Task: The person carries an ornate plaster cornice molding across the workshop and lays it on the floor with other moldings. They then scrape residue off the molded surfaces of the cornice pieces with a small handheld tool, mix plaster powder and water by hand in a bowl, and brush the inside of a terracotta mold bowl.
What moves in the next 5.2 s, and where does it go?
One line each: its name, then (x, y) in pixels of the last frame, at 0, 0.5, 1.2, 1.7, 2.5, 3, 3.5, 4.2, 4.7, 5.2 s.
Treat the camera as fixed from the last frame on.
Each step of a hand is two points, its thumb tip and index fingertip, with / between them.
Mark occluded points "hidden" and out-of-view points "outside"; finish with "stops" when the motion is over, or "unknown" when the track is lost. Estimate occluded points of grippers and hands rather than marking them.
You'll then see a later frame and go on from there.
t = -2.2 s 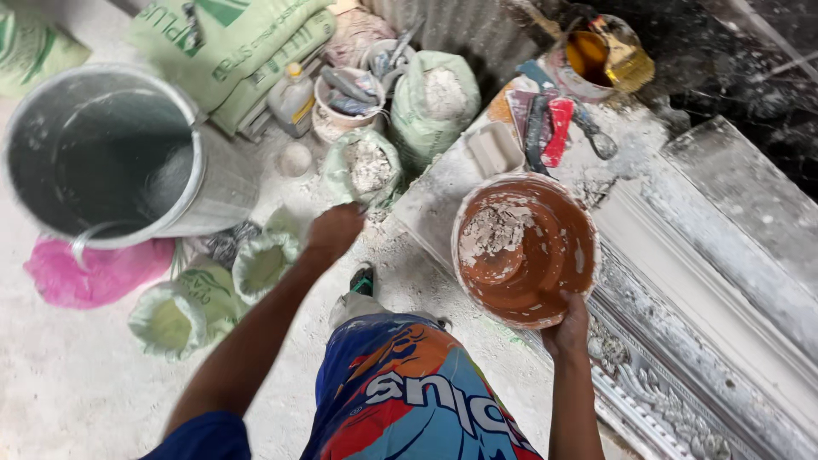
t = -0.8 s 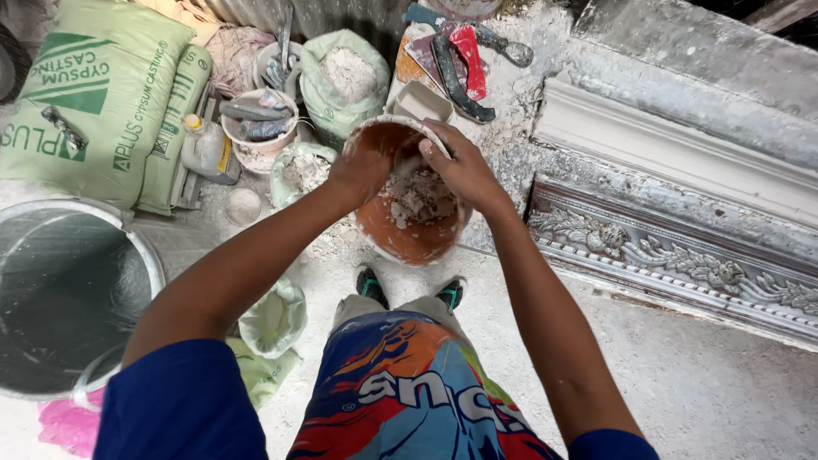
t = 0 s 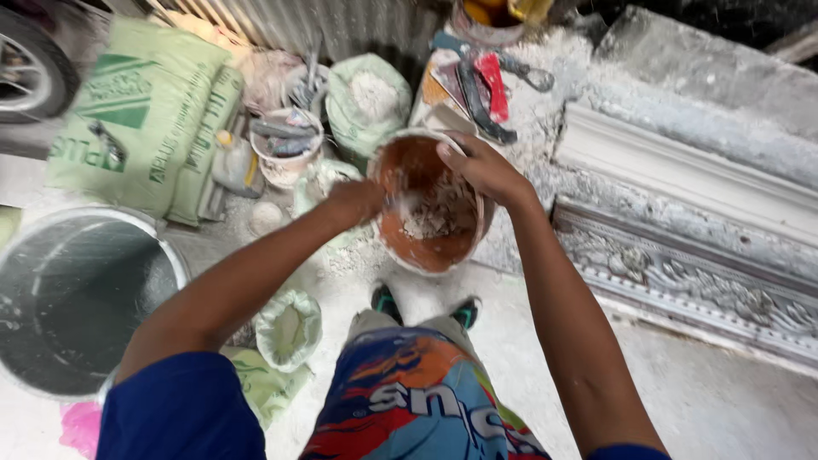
terracotta-colored bowl: (428, 202) (438, 206) (488, 212) (543, 265) (333, 214) (330, 156) (390, 123) (469, 201) (517, 191) (516, 182)
small metal scraper: (397, 204) (403, 157) (431, 219) (501, 90) (495, 93) stops
left hand: (388, 192)/(380, 194) (365, 199)/(375, 176) (401, 209)/(405, 206) (491, 124)/(488, 98) (250, 234)/(299, 232) (288, 124)/(251, 85) (418, 151)/(380, 85) (370, 147)/(408, 148) (484, 26)/(480, 28) (493, 22)/(478, 16)
right hand: (436, 152)/(440, 135) (449, 160)/(447, 142) (540, 188)/(552, 171) (599, 297)/(599, 280) (418, 160)/(389, 170) (367, 146)/(341, 143) (413, 120)/(388, 114) (543, 204)/(529, 202) (594, 203)/(587, 177) (590, 187)/(580, 157)

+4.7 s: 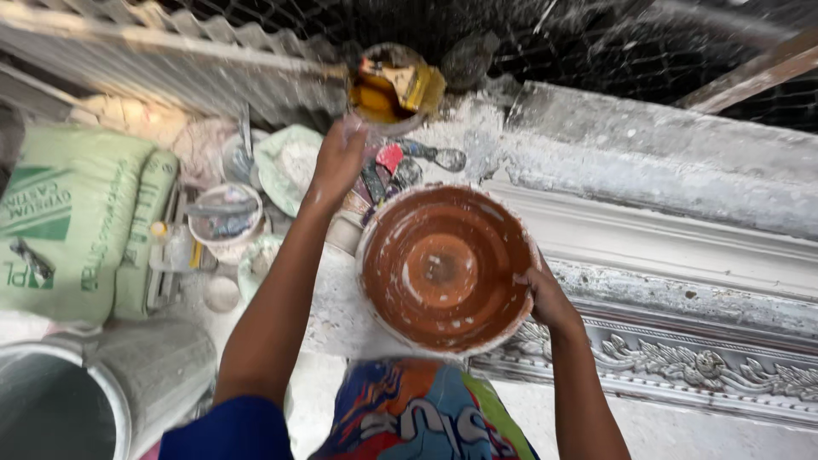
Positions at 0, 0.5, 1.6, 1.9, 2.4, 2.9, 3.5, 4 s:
terracotta-colored bowl: (446, 268) (436, 270) (422, 310) (404, 314) (401, 344) (226, 287) (147, 268) (446, 282)
small metal scraper: (403, 176) (403, 176) (400, 281) (399, 292) (412, 329) hidden hidden (351, 171)
left hand: (366, 128)/(368, 122) (392, 101)/(378, 92) (371, 304)/(376, 283) (399, 320)/(395, 314) (397, 342)/(398, 322) (247, 277)/(259, 263) (234, 305)/(235, 302) (336, 200)/(330, 172)
right hand: (523, 278)/(518, 244) (510, 271)/(502, 231) (479, 324)/(481, 267) (449, 343)/(460, 283) (456, 379)/(459, 313) (278, 381)/(241, 410) (227, 310)/(185, 358) (504, 326)/(522, 267)

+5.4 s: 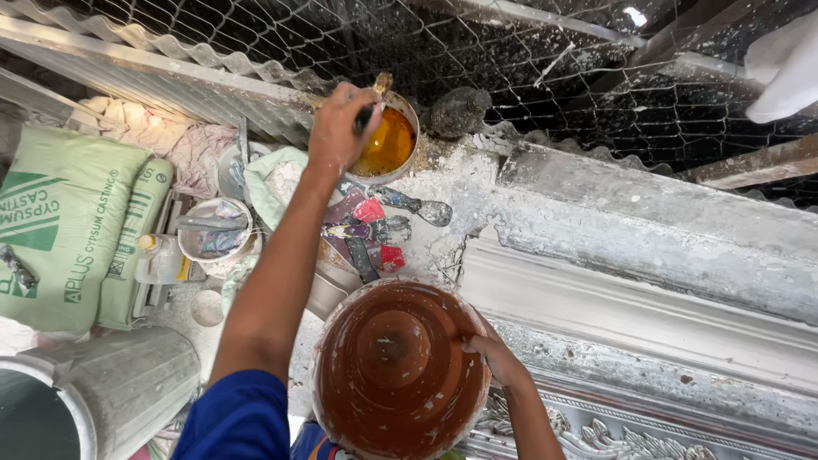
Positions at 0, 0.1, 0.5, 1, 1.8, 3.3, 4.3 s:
terracotta-colored bowl: (401, 368) (401, 364) (401, 355) (339, 373) (339, 405) (328, 375) (325, 414)
wide yellow paintbrush: (372, 102) (370, 105) (279, 171) (308, 262) (352, 398) hidden (341, 385)
left hand: (378, 117)/(377, 108) (377, 125)/(379, 109) (264, 172)/(274, 147) (377, 362)/(380, 346) (342, 372)/(365, 365) (348, 368)/(345, 359) (375, 392)/(375, 390)
right hand: (469, 345)/(461, 309) (468, 343)/(463, 306) (462, 369)/(464, 355) (383, 450)/(400, 400) (392, 414)/(416, 364) (344, 334)/(362, 299) (330, 385)/(326, 345)

